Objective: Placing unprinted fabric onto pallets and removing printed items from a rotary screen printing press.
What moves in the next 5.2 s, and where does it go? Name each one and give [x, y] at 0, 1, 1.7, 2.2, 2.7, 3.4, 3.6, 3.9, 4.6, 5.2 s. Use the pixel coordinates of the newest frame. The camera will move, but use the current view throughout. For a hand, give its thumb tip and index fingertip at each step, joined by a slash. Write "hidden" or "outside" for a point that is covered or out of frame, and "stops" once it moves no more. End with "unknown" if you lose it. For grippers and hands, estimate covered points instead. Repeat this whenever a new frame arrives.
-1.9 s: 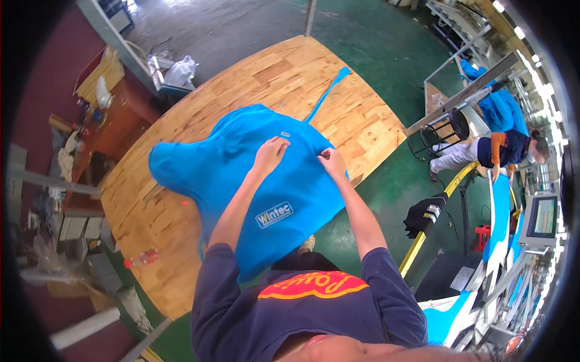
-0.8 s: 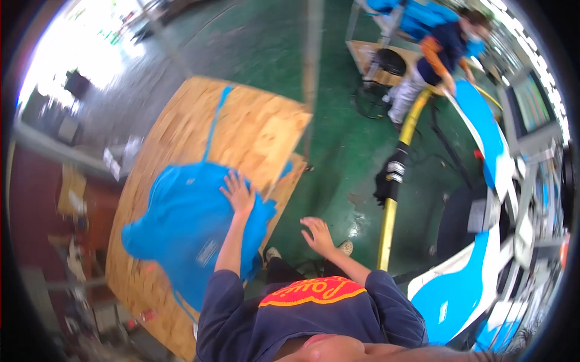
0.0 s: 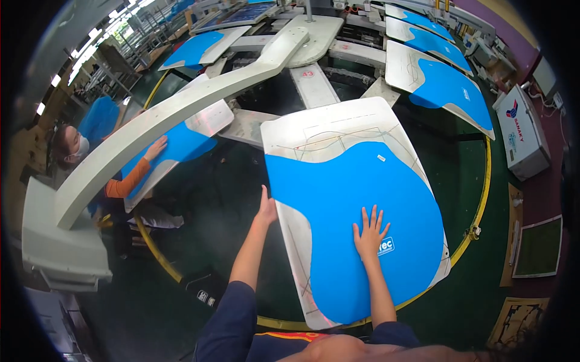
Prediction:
blue Wintec fabric cover: [367, 222] outside outside hidden hidden outside outside outside outside outside
left hand: [263, 185]/[289, 189] outside/[222, 352] outside unknown
right hand: [356, 226]/[365, 209] [385, 282]/[374, 284] outside outside outside outside outside outside outside outside

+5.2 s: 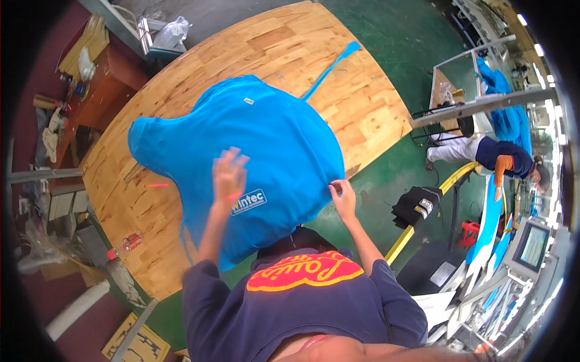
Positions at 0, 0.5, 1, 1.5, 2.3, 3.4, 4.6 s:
blue Wintec fabric cover: [254, 163] [281, 177] [302, 174] [279, 162] [411, 211] stops
left hand: [243, 169]/[246, 158] [309, 160]/[316, 156] [319, 149]/[320, 147] [305, 155]/[311, 143] [281, 244]/[285, 243] [279, 261]/[282, 260] [309, 194]/[306, 195]
right hand: [330, 189]/[334, 183] [315, 194]/[322, 189] [323, 196]/[327, 195] [313, 211]/[319, 208] [452, 95]/[453, 95] [451, 97]/[453, 97] [440, 130]/[450, 126]

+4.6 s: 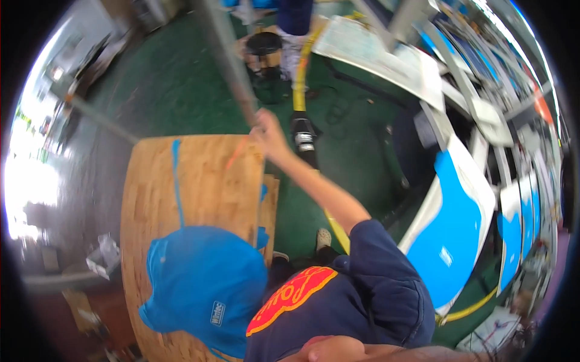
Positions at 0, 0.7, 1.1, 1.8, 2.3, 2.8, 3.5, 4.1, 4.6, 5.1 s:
blue Wintec fabric cover: [446, 240] [446, 240] [451, 226] [461, 219] [477, 227] [451, 225] [264, 262] [202, 340] outside [205, 316]
left hand: [252, 269]/[254, 269] [362, 253]/[356, 261] [402, 185]/[400, 191] [436, 143]/[434, 145] [472, 198]/[476, 209] [424, 186]/[441, 181] outside outside unknown
right hand: [255, 131]/[260, 114] [400, 283]/[395, 284] [404, 282]/[400, 283] [412, 284]/[406, 289] [471, 223]/[470, 215] [490, 238]/[492, 230] [415, 210]/[414, 210] outside outside [147, 258]/[143, 258]

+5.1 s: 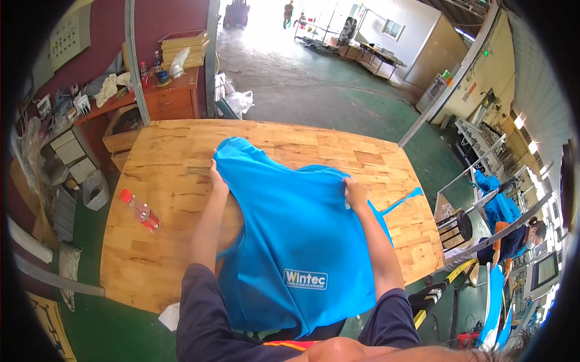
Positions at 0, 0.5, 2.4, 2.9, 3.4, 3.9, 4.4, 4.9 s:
blue Wintec fabric cover: [299, 235] [298, 231] [322, 259] [323, 269] [316, 262] [330, 256] [337, 261] [338, 255]
left hand: [212, 158]/[218, 148] [232, 152]/[225, 137] [239, 289]/[231, 292] [221, 294]/[220, 292] [226, 304]/[218, 288] [363, 222]/[367, 220] [365, 211]/[365, 209] [357, 203]/[362, 202]
right hand: [349, 184]/[346, 180] [354, 174]/[351, 170] [370, 304]/[368, 306] [386, 296]/[381, 296] [356, 313]/[355, 310] [362, 309]/[360, 311] [372, 304]/[371, 302] [373, 304]/[379, 299]

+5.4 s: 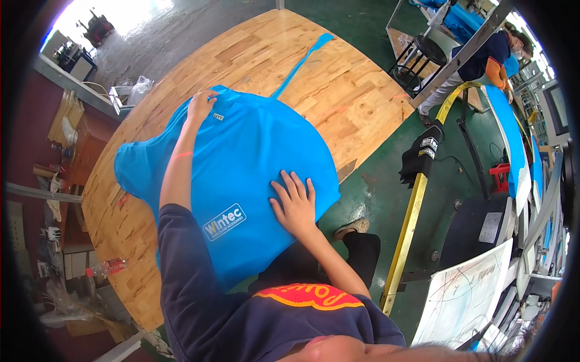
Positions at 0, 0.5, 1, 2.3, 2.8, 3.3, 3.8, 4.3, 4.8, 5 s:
blue Wintec fabric cover: [240, 176] [237, 179] [235, 176] [231, 199] stops
left hand: [215, 98]/[216, 92] [214, 97]/[214, 94] [203, 112]/[203, 103] [198, 297]/[202, 290] [168, 283]/[167, 271] [181, 302]/[180, 293] [182, 308]/[184, 297] [229, 330]/[229, 325] unknown

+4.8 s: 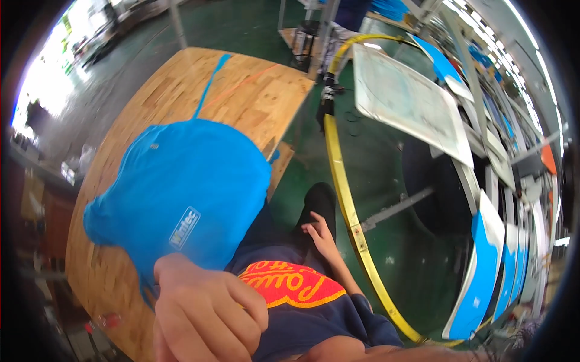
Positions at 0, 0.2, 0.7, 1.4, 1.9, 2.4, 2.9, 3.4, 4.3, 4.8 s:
blue Wintec fabric cover: [478, 281] [478, 281] [478, 281] [478, 281] [506, 160] [528, 169] [435, 222] [390, 219] [367, 154] [235, 144]
left hand: outside [206, 359]/[218, 358] [354, 239]/[362, 241] [364, 226]/[366, 227] [366, 215]/[370, 219] [374, 205]/[378, 210] [385, 157]/[410, 181] [414, 198]/[414, 180] [325, 44]/[331, 39] [46, 186]/[54, 157]
right hand: [310, 227]/[313, 213] [325, 243]/[325, 233] [388, 250]/[385, 245] [403, 264]/[394, 266] [480, 232]/[468, 236] [539, 217]/[529, 214] [407, 300]/[412, 287] [327, 277]/[326, 271] [394, 176]/[394, 162] [400, 131]/[404, 129]

